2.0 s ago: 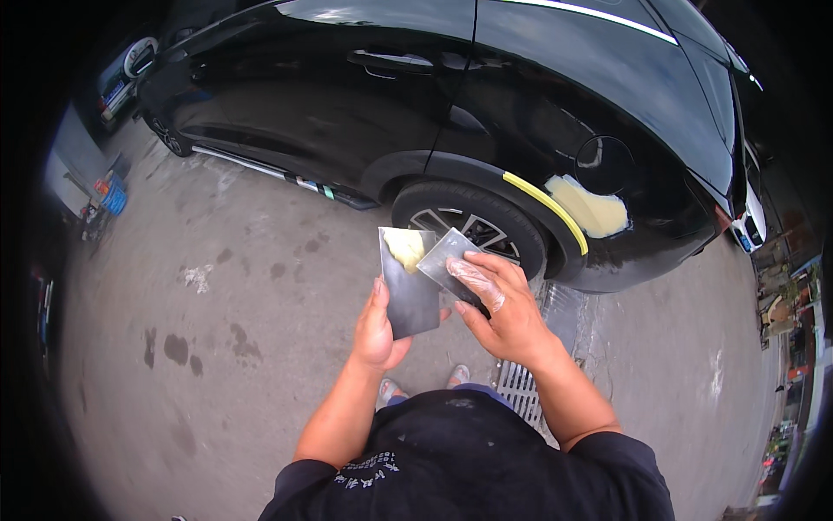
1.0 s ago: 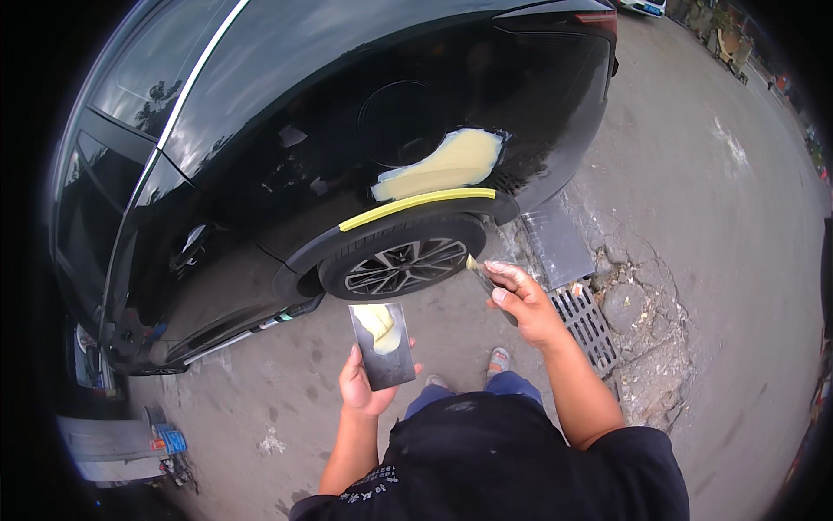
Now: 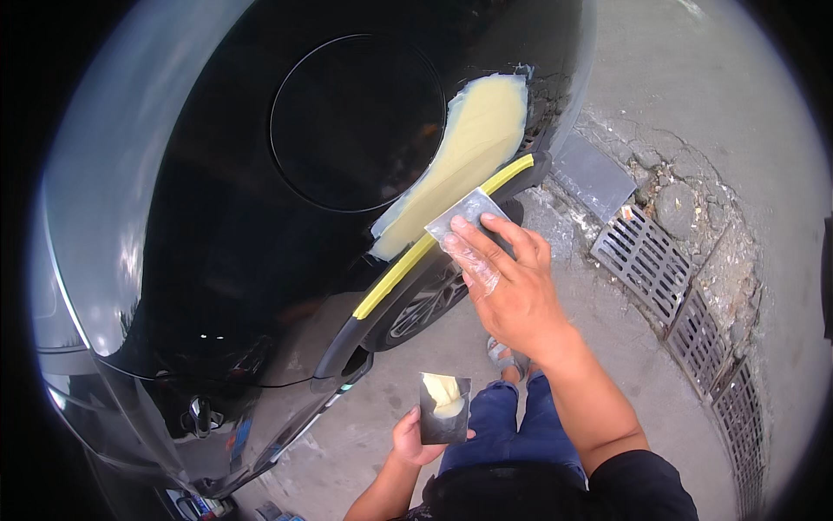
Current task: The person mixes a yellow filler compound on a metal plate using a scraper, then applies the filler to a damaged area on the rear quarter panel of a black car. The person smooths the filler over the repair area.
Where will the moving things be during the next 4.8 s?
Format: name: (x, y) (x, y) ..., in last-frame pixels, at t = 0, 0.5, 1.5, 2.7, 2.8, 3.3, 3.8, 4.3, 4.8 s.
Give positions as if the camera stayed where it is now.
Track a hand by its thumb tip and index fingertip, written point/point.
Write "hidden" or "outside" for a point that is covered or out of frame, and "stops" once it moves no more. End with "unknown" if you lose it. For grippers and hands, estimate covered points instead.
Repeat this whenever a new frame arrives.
metal scraper: (470, 228) (423, 224) (420, 243) (426, 213) (425, 214) (447, 196) (467, 183) (469, 186) (486, 150)
right hand: (475, 275)/(452, 245) (428, 271)/(404, 247) (414, 293)/(393, 269) (421, 265)/(397, 234) (418, 268)/(398, 236) (442, 241)/(419, 214) (467, 223)/(442, 203) (471, 222)/(446, 207) (487, 188)/(456, 173)

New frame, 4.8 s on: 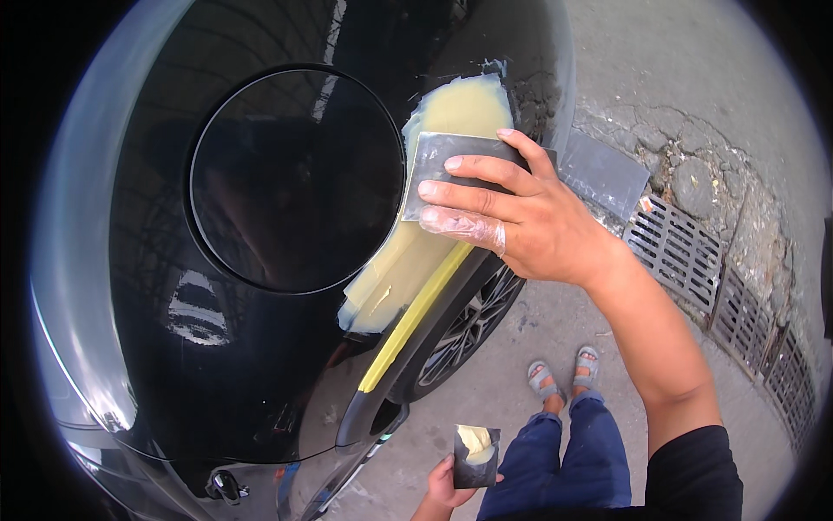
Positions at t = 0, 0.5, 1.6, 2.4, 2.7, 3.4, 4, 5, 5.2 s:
metal plate with yellow filler: (476, 456) (479, 454) (482, 450) (484, 454) (484, 454) (482, 458) (411, 414) (354, 430) (355, 429)
metal scraper: (466, 180) (491, 181) (468, 119) (463, 137) (453, 124) (452, 202) (487, 299) (454, 148) (453, 179)
left hand: (445, 456)/(478, 440) (449, 453)/(481, 437) (451, 449)/(481, 434) (453, 452)/(484, 437) (456, 454)/(484, 438) (455, 457)/(484, 442) (389, 444)/(398, 385) (357, 460)/(330, 407) (358, 459)/(334, 407)
right hand: (478, 227)/(434, 218) (498, 227)/(463, 216) (490, 179)/(460, 144) (484, 185)/(441, 158) (475, 179)/(428, 148) (467, 256)/(430, 229) (488, 359)/(466, 322) (473, 203)/(433, 174) (467, 235)/(431, 202)

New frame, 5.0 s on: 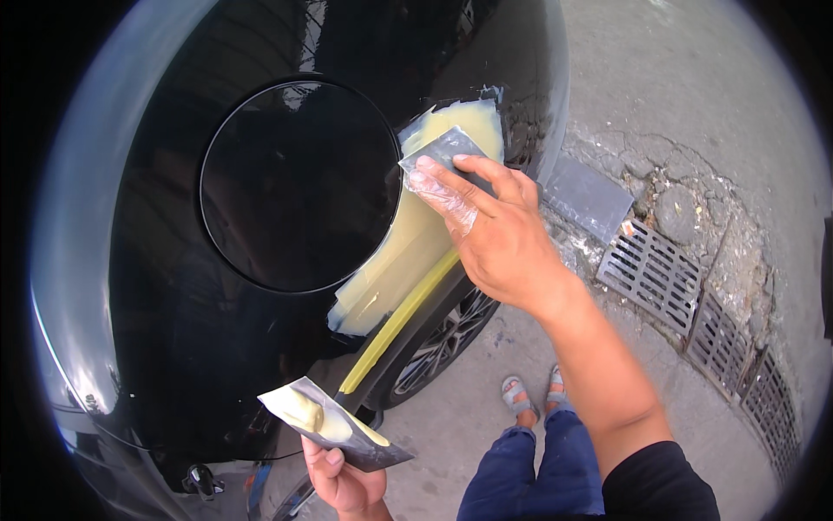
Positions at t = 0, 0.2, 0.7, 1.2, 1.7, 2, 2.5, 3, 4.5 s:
metal plate with yellow filler: (335, 425) (336, 424) (329, 434) (314, 444) (307, 443) stops
metal scraper: (446, 168) (443, 196) (425, 244) (382, 295) (405, 290) (386, 290) (444, 251) (360, 336) (383, 304)
left hand: (337, 454)/(313, 402) (337, 453)/(317, 403) (332, 462)/(312, 417) (315, 470)/(295, 424) (309, 469)/(286, 424) stops
right hand: (459, 219)/(425, 190) (452, 248)/(421, 215) (427, 297)/(399, 261) (379, 351)/(351, 315) (401, 349)/(377, 312) (391, 348)/(361, 310) (433, 301)/(424, 255) (366, 380)/(338, 348) (378, 356)/(368, 314)

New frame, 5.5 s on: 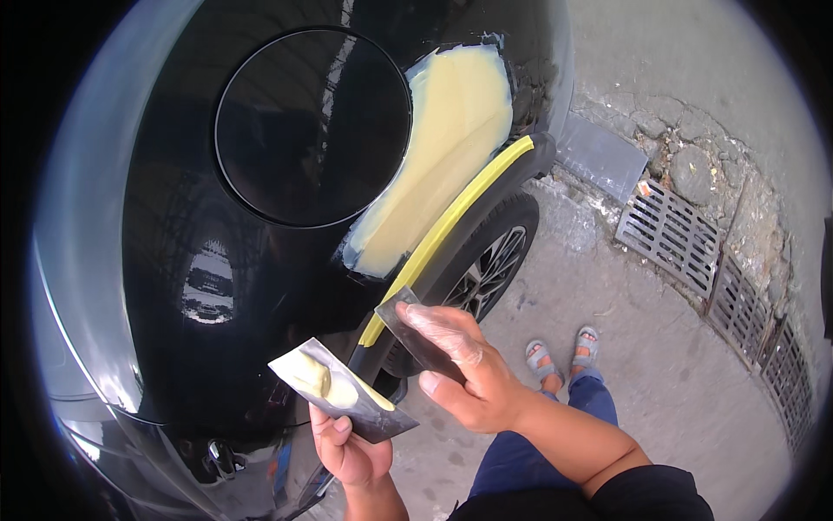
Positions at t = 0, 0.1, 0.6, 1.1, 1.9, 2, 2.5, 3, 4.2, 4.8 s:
metal plate with yellow filler: (342, 389) (355, 374) (332, 367) (310, 392) (484, 355) (490, 360) (487, 374) (482, 375) (474, 374) (468, 374)
metal scraper: (419, 333) (426, 392) (467, 341) (389, 439) (524, 93) (502, 80) (469, 67) (465, 68) (465, 63) (461, 178)
left hand: (345, 422)/(322, 365) (354, 412)/(332, 353) (350, 422)/(309, 353) (337, 451)/(289, 371) (480, 404)/(462, 340) (487, 405)/(474, 347) (480, 407)/(472, 362) (476, 407)/(469, 361) (469, 406)/(461, 358) (465, 406)/(453, 358)
right hand: (427, 382)/(408, 318) (456, 425)/(424, 355) (490, 417)/(456, 378) (448, 494)/(376, 498) (535, 134)/(516, 90) (516, 120)/(494, 77) (483, 112)/(462, 71) (477, 118)/(457, 78) (478, 117)/(459, 70) (467, 227)/(447, 187)

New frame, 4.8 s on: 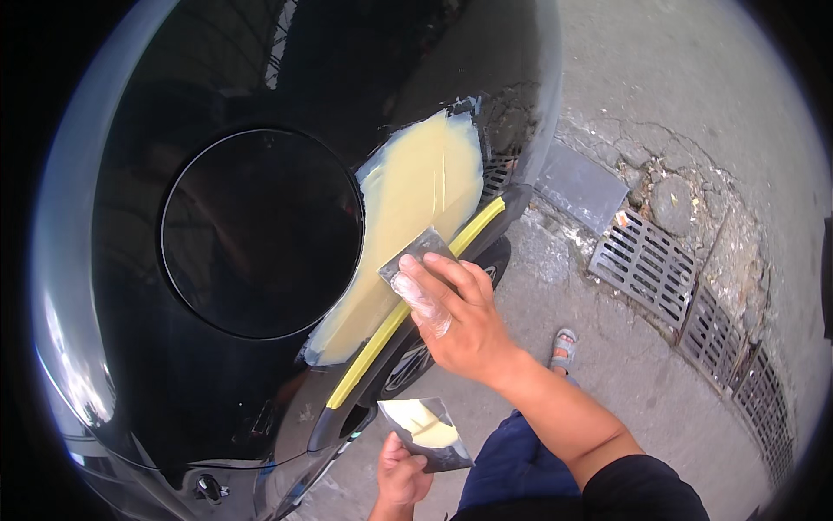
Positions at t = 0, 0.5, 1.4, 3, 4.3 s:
metal plate with yellow filler: (427, 434) (429, 434) (433, 427) (402, 356) (366, 355)
metal scraper: (420, 266) (464, 153) (456, 230) (494, 383) (521, 205)
left hand: (424, 462)/(414, 419) (425, 462)/(415, 419) (429, 457)/(419, 414) (420, 399)/(378, 330) (396, 404)/(340, 360)
right hand: (425, 314)/(405, 280) (476, 207)/(461, 153) (464, 273)/(452, 227) (530, 419)/(510, 365) (531, 249)/(518, 201)

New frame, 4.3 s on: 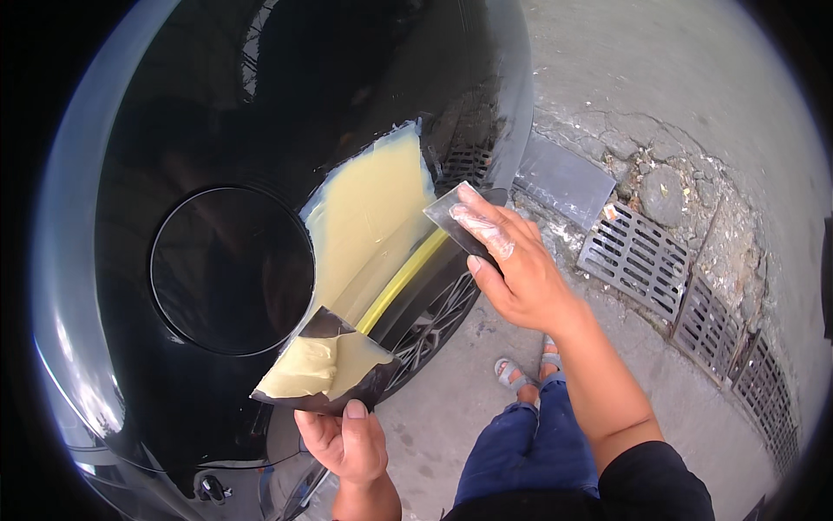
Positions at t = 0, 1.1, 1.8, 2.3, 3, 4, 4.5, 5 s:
metal plate with yellow filler: (325, 367) (354, 381) (350, 389) (346, 392) (333, 393) (318, 399) (319, 395) (329, 392)
metal scraper: (466, 221) (441, 230) (412, 205) (396, 162) (398, 251) (366, 176) (385, 290) (438, 218)
left hand: (354, 410)/(303, 373) (372, 415)/(329, 371) (368, 424)/(327, 380) (363, 427)/(323, 383) (349, 427)/(309, 380) (336, 436)/(293, 384) (334, 430)/(294, 381) (344, 428)/(300, 373)
right hand: (479, 263)/(460, 219) (450, 270)/(437, 230) (421, 252)/(402, 216) (415, 225)/(392, 182) (404, 294)/(384, 267) (389, 239)/(355, 201) (395, 337)/(371, 310) (446, 267)/(434, 218)

